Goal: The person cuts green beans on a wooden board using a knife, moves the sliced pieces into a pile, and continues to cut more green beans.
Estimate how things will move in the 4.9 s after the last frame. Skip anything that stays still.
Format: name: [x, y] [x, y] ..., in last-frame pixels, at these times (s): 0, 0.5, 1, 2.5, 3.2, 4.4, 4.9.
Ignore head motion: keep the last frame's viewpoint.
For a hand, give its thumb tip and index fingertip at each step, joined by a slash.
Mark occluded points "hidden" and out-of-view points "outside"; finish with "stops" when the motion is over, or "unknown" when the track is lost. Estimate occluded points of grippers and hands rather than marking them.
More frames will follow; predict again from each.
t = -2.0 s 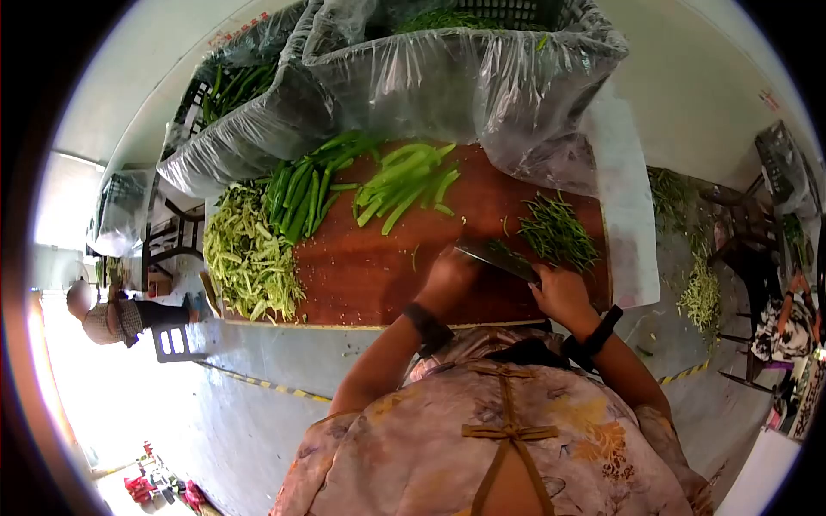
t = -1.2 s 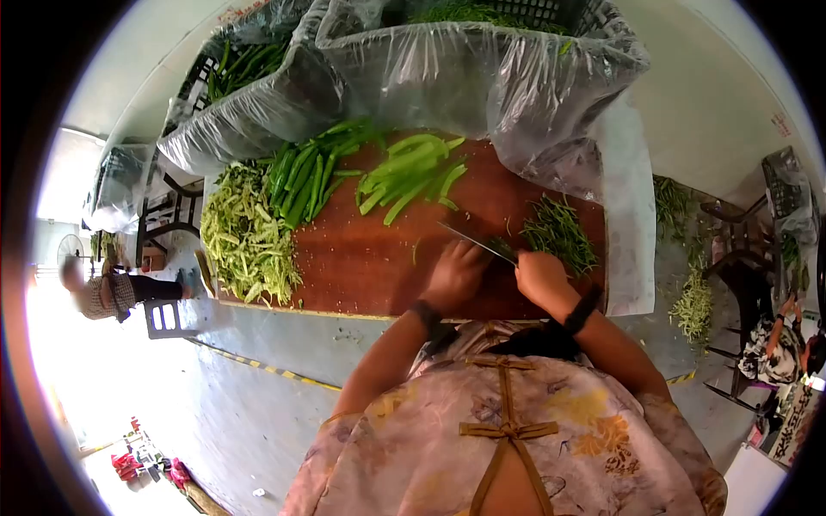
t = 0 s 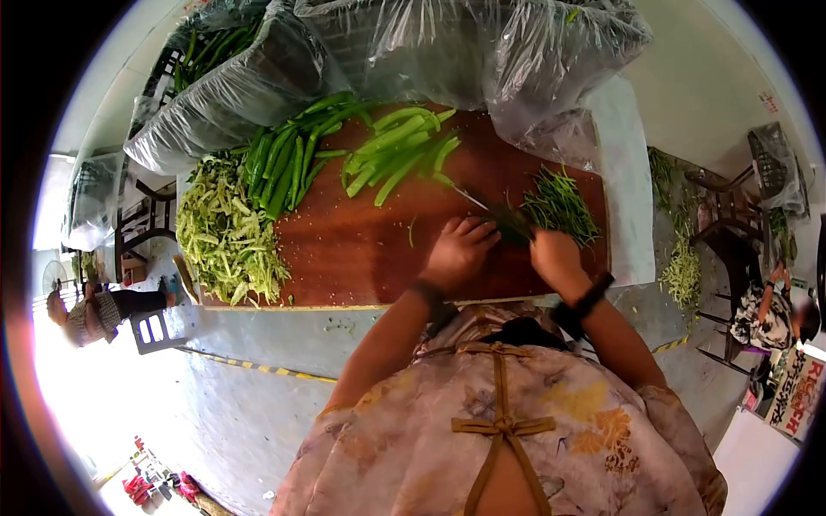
kitchen knife: [501, 217] [510, 229] [513, 240] [494, 220] [509, 240] stops
right hand: [531, 240]/[536, 237] [545, 257]/[548, 247] [547, 270]/[550, 258] [526, 250]/[531, 253] [546, 270]/[546, 258] [539, 270]/[543, 264] [540, 272]/[545, 275]

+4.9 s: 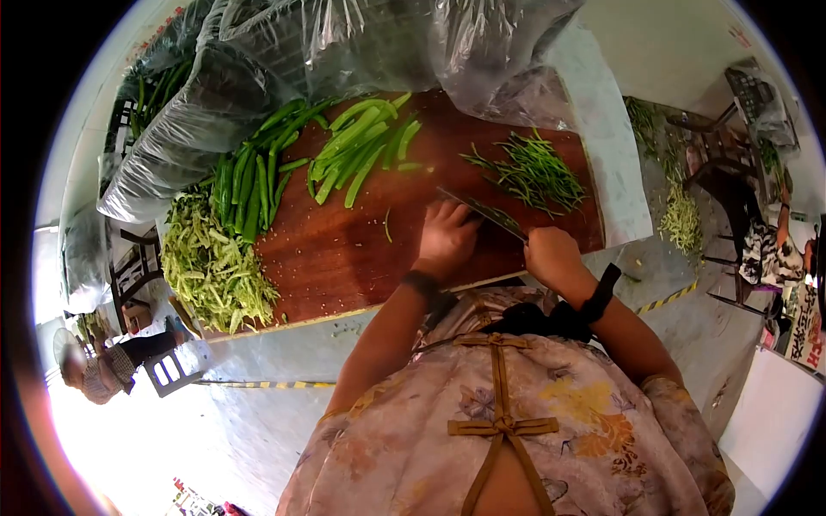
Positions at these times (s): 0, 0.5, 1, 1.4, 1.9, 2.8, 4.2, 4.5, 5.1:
kitchen knife: [488, 215] [484, 214] [497, 193] [489, 220] [474, 205] [496, 184] [491, 223] [488, 221] [483, 179]
right hand: [528, 245]/[534, 247] [520, 239]/[528, 242] [518, 215]/[522, 213] [531, 250]/[530, 239] [509, 233]/[520, 239] [527, 213]/[533, 214] [524, 249]/[530, 248] [526, 253]/[530, 254] [512, 213]/[522, 221]

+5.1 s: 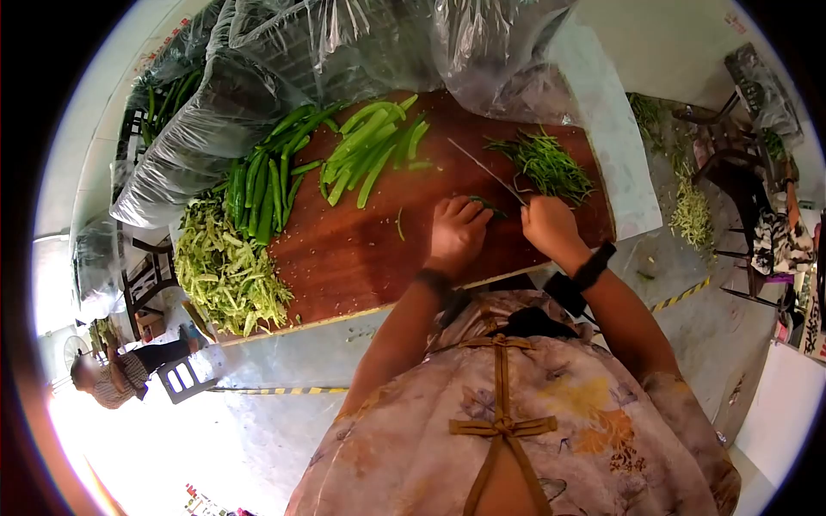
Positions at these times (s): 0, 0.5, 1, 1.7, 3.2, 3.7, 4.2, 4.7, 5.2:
kitchen knife: [492, 175] [496, 214] [475, 187] [487, 212] [503, 175] [504, 170] [516, 169] [512, 171] [498, 179]
thin curved green sliver: [399, 224] [399, 224] [399, 224] [399, 224] hidden hidden [426, 180] [450, 177] [475, 175]
left hand: [479, 218]/[488, 209] [479, 223]/[492, 210] [480, 221]/[490, 210] [481, 219]/[493, 210] [435, 209]/[439, 198] [399, 218]/[392, 217] [412, 183]/[403, 184] [433, 179]/[428, 177] [438, 194]/[444, 184]
right hand: [521, 207]/[532, 215] [536, 247]/[539, 250] [501, 209]/[513, 218] [523, 238]/[532, 239] [525, 212]/[536, 219] [528, 206]/[541, 214] [535, 206]/[544, 216] [533, 212]/[543, 219] [521, 214]/[533, 219]

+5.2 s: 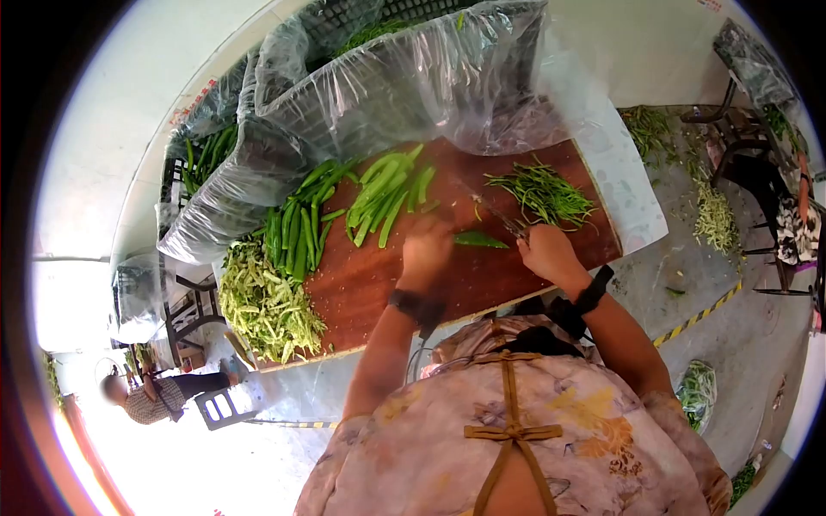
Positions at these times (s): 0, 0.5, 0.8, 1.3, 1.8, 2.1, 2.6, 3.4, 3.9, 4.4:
kitchen knife: [496, 212] [513, 204] [507, 241] [504, 242] [507, 246] [482, 225] [501, 243] [489, 230] [499, 233] [494, 224]
flat dark green vegetable piece: [479, 240] [497, 241] hidden hidden hidden hidden hidden [500, 241] stops
left hand: [446, 230]/[450, 221] [485, 248]/[487, 238] [492, 242]/[496, 237] [493, 247]/[499, 241] stops
right hand: [519, 240]/[532, 244] [545, 235]/[557, 239] [537, 267]/[548, 268] [541, 266]/[546, 271] [544, 277]/[548, 282] [517, 249]/[523, 251] [540, 271]/[543, 274] [522, 253]/[530, 258] [530, 260]/[538, 264] [530, 251]/[536, 253]

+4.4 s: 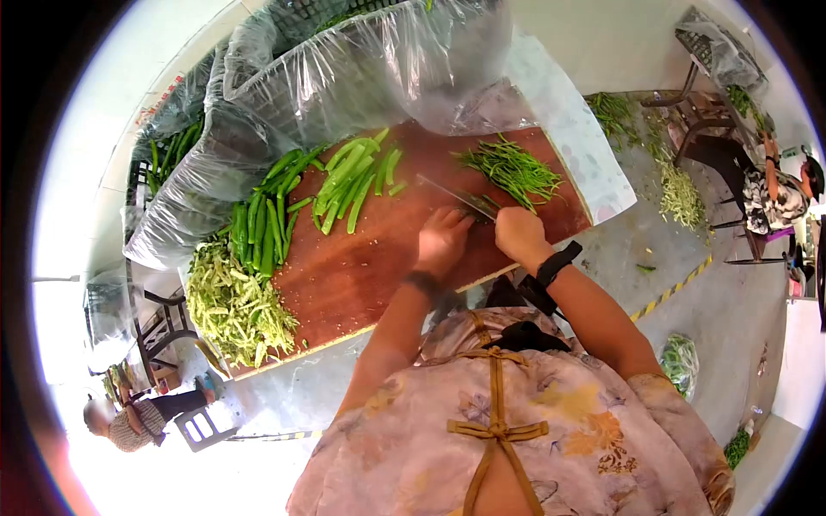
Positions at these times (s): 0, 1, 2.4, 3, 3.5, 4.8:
kitchen knife: [463, 200] [449, 203] [454, 202] [464, 194] [471, 221] [470, 218]
right hand: [502, 225]/[508, 227] [480, 219]/[485, 221] [481, 217]/[491, 221] [497, 216]/[506, 221] [510, 245]/[516, 248] [508, 246]/[514, 250]

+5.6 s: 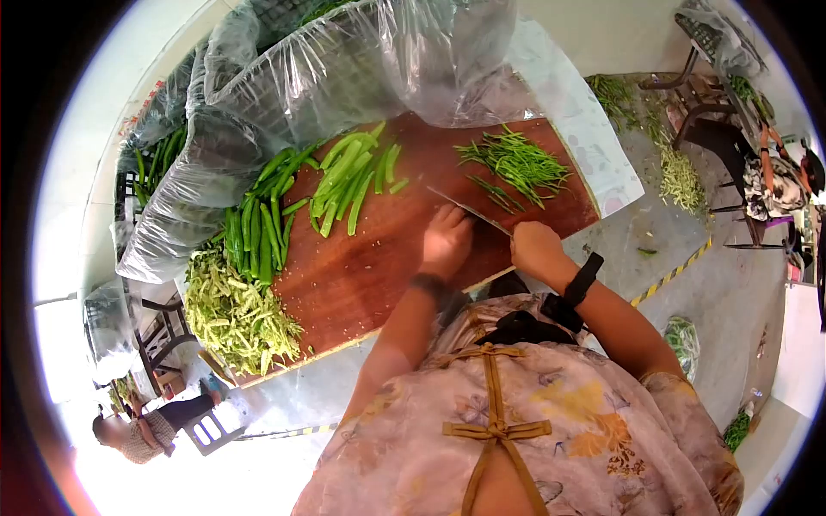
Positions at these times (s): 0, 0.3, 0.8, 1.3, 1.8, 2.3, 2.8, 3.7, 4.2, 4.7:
kitchen knife: [474, 213] [476, 187] [477, 216] [462, 207] [480, 216] [475, 219] [454, 196] [462, 212] [461, 189] [464, 216]
flat dark green vegetable piece: hidden [479, 218] hidden hidden hidden hidden [463, 211] [460, 210] [458, 209] hidden
left hand: [466, 222]/[474, 216] [466, 220]/[475, 214] [466, 222]/[474, 215] [465, 224]/[472, 218] [459, 221]/[465, 212] [458, 223]/[466, 214] [459, 221]/[464, 214] [456, 221]/[459, 215] stops
right hand: [514, 238]/[521, 241] [512, 217]/[519, 221] [517, 244]/[525, 247] [502, 230]/[509, 233] [521, 239]/[527, 242] [522, 248]/[524, 249] [483, 215]/[491, 216] [504, 239]/[513, 242] [492, 214]/[501, 217] [509, 236]/[519, 236]

